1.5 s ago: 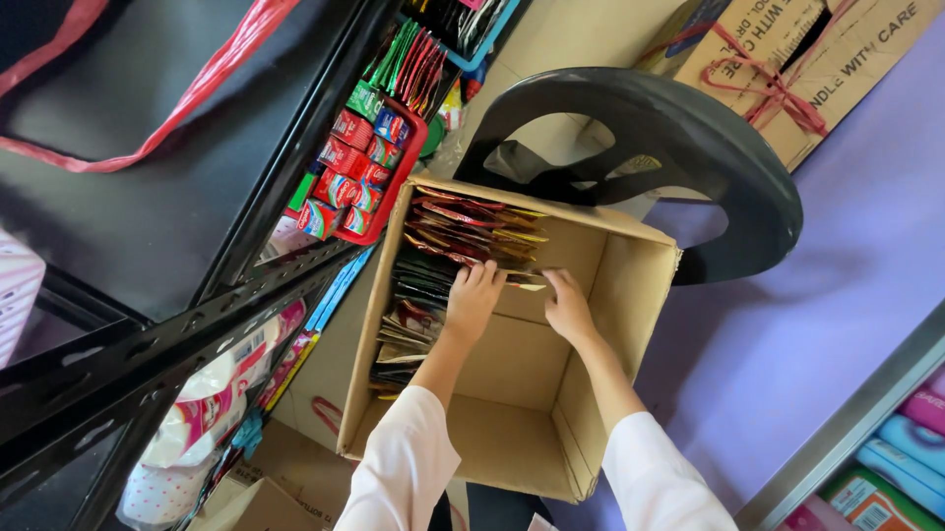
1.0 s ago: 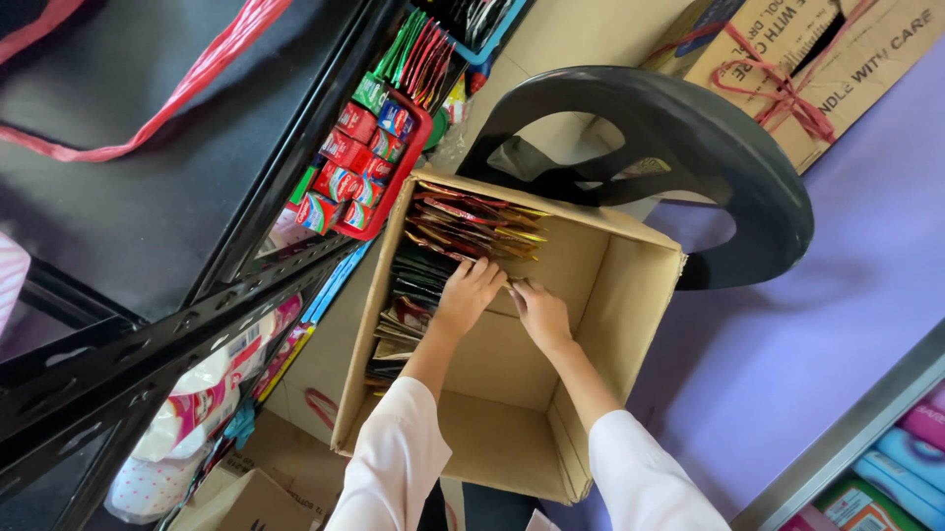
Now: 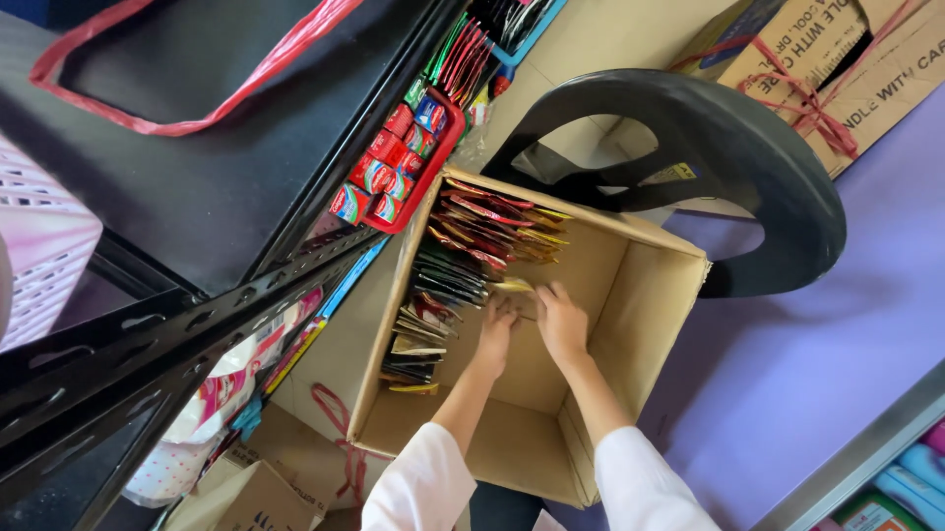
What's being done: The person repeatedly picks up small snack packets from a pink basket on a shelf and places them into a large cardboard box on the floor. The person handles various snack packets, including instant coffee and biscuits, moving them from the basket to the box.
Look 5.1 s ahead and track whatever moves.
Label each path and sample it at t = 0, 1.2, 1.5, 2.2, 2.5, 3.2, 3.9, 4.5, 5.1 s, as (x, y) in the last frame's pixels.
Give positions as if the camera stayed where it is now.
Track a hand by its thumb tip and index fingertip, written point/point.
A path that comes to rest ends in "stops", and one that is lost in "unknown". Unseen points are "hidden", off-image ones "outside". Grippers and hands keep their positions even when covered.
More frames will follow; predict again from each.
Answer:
yellow coffee sachet: (512, 288) (494, 255) (514, 269) (531, 321) (531, 321) (531, 321) (531, 321) (531, 321) hidden
yellow coffee sachet: hidden hidden hidden hidden outside outside outside (546, 472) (507, 299)
yellow coffee sachet: hidden hidden hidden hidden hidden hidden outside outside (518, 435)
left hand: (514, 316)/(503, 291) (462, 248)/(489, 244) (456, 265)/(472, 266) (432, 451)/(445, 440) outside outside outside outside (506, 430)/(511, 421)
right hand: (539, 295)/(538, 291) (518, 273)/(513, 246) (542, 309)/(566, 285) (473, 449)/(469, 434) outside outside outside (576, 510)/(574, 488) (527, 312)/(514, 295)

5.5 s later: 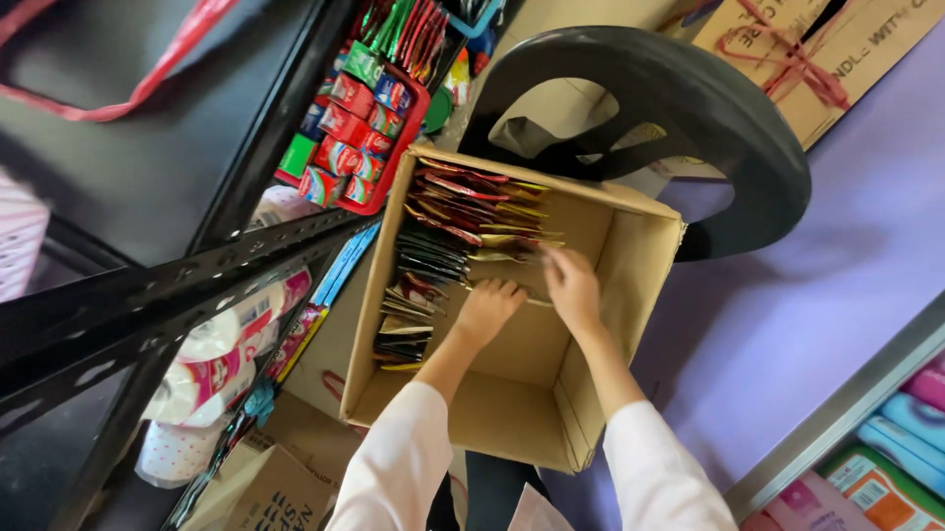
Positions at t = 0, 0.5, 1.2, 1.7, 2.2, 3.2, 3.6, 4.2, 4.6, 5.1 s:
yellow coffee sachet: (514, 251) (525, 237) (533, 248) hidden hidden hidden hidden hidden hidden hidden
yellow coffee sachet: (517, 296) (525, 257) (533, 254) (568, 252) stops
left hand: (504, 303)/(517, 292) (505, 261)/(515, 251) (495, 253)/(515, 225) (482, 353)/(481, 322) outside outside outside outside outside outside
right hand: (548, 262)/(548, 245) (518, 269)/(550, 237) (514, 261)/(534, 243) (522, 332)/(521, 328) (341, 499)/(335, 476) outside outside outside outside outside

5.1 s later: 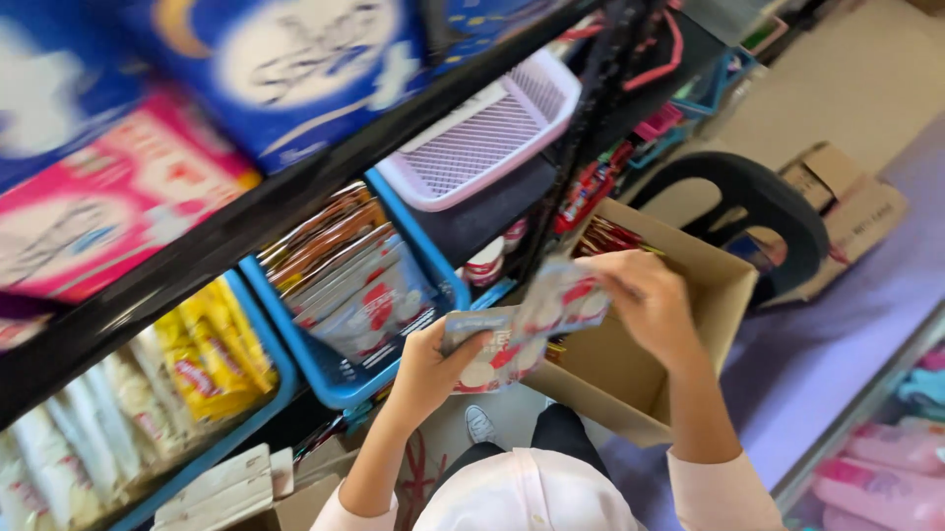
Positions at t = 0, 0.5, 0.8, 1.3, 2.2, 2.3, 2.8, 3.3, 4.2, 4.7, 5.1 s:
light blue Nescafe sachet: (564, 299) (663, 341) (625, 316) (591, 293) (593, 299) (594, 299) (590, 305) hidden hidden hidden hidden
light blue Nescafe sachet: (492, 351) (637, 314) (655, 310) (629, 273) (617, 270) (621, 268) (638, 289) stops
light blue Nescafe sachet: (372, 313) (372, 313) (372, 313) (372, 313) (372, 313) (372, 313) (372, 313) (372, 313) (388, 297) (382, 291) (519, 351)
left hand: (488, 344)/(488, 330) (600, 335)/(605, 326) (619, 325)/(626, 319) (615, 296)/(621, 289) (613, 271)/(619, 257) (612, 269)/(617, 252) (603, 283)/(605, 270) (630, 308)/(634, 293) (405, 386)/(409, 373) (381, 389)/(380, 375) (471, 365)/(409, 304)
right hand: (600, 276)/(586, 260) (694, 340)/(690, 335) (655, 310)/(650, 305) (627, 283)/(617, 270) (611, 298)/(591, 289) (609, 291)/(592, 283) (588, 318)/(570, 309) (622, 310)/(608, 306) (410, 298)/(375, 258) (412, 285)/(412, 277) (554, 329)/(545, 322)

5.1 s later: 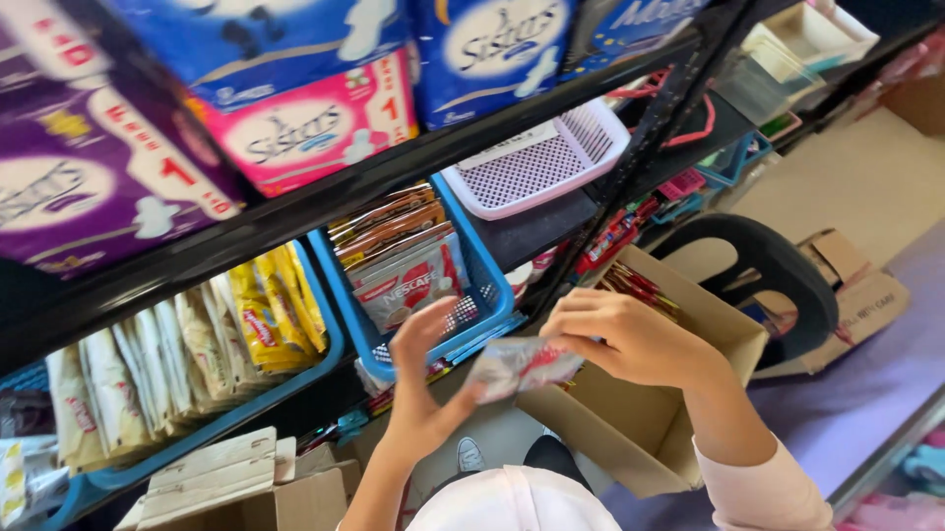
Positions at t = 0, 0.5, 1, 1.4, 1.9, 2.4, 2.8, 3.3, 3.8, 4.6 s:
light blue Nescafe sachet: (524, 366) (638, 395) (694, 371) (636, 338) (631, 329) (631, 322) (628, 308) hidden hidden hidden
light blue Nescafe sachet: hidden (640, 427) (633, 345) (669, 329) (657, 342) (630, 329) (627, 310) (618, 315) (619, 329) (641, 358)
left hand: (480, 371)/(432, 308) (623, 437)/(624, 382) (609, 360)/(603, 353) (640, 349)/(638, 342) (626, 355)/(630, 347) (612, 340)/(614, 333) (619, 325)/(599, 327) (612, 325)/(590, 340) (605, 317)/(586, 331) (600, 352)/(595, 357)
right hand: (558, 347)/(551, 340) (665, 381)/(655, 367) (717, 374)/(710, 368) (655, 346)/(648, 343) (642, 333)/(641, 325) (642, 341)/(642, 330) (634, 321)/(638, 306) (630, 323)/(630, 315) (658, 342)/(647, 341) (646, 381)/(636, 383)

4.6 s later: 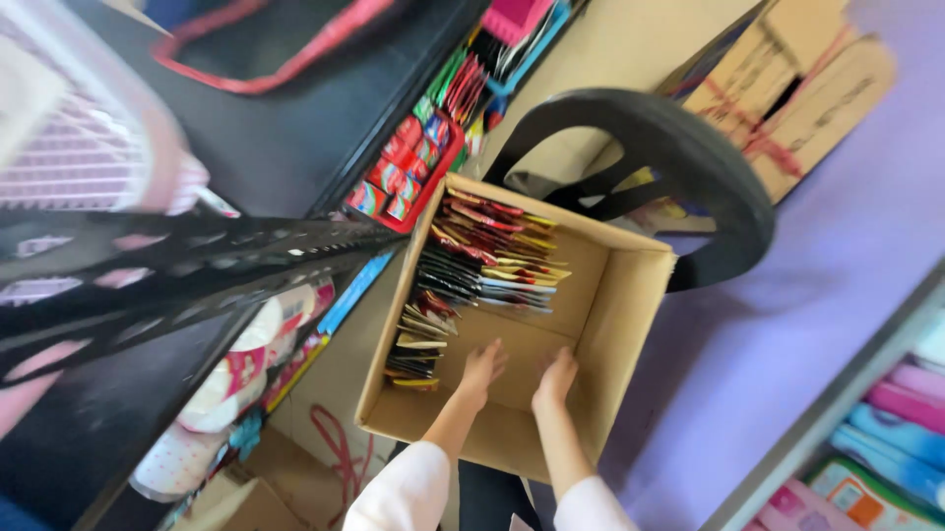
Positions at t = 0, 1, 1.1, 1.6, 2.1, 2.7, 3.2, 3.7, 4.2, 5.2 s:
light blue Nescafe sachet: outside outside outside outside outside outside (561, 379) (532, 324) (534, 314) (534, 314)
light blue Nescafe sachet: hidden hidden hidden hidden hidden outside (541, 480) (525, 341) (541, 336) (542, 341)
left hand: (496, 342)/(496, 341) outside outside outside outside outside (506, 470)/(516, 465) (521, 358)/(531, 345) (512, 340)/(516, 320) (505, 337)/(497, 327)
right hand: (569, 350)/(559, 350) outside outside outside outside outside (590, 392)/(571, 378) (548, 329)/(538, 315) (579, 340)/(560, 343) (544, 344)/(518, 334)

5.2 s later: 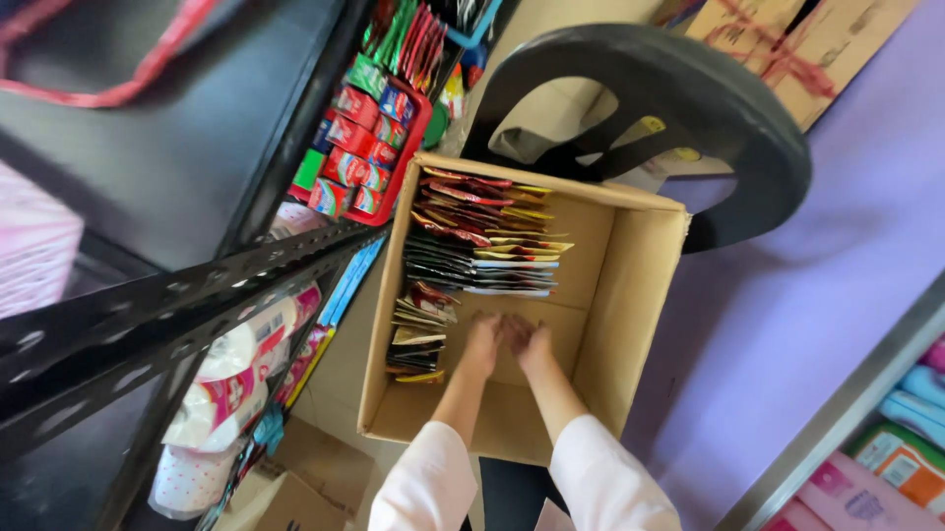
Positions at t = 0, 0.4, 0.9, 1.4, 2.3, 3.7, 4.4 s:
grey and red Nescafe sachet: outside outside outside outside outside outside (590, 425)
left hand: (497, 316)/(490, 306) (495, 450)/(505, 436) outside outside outside outside outside
right hand: (541, 320)/(514, 312) (521, 400)/(508, 395) outside outside outside outside (613, 449)/(610, 435)

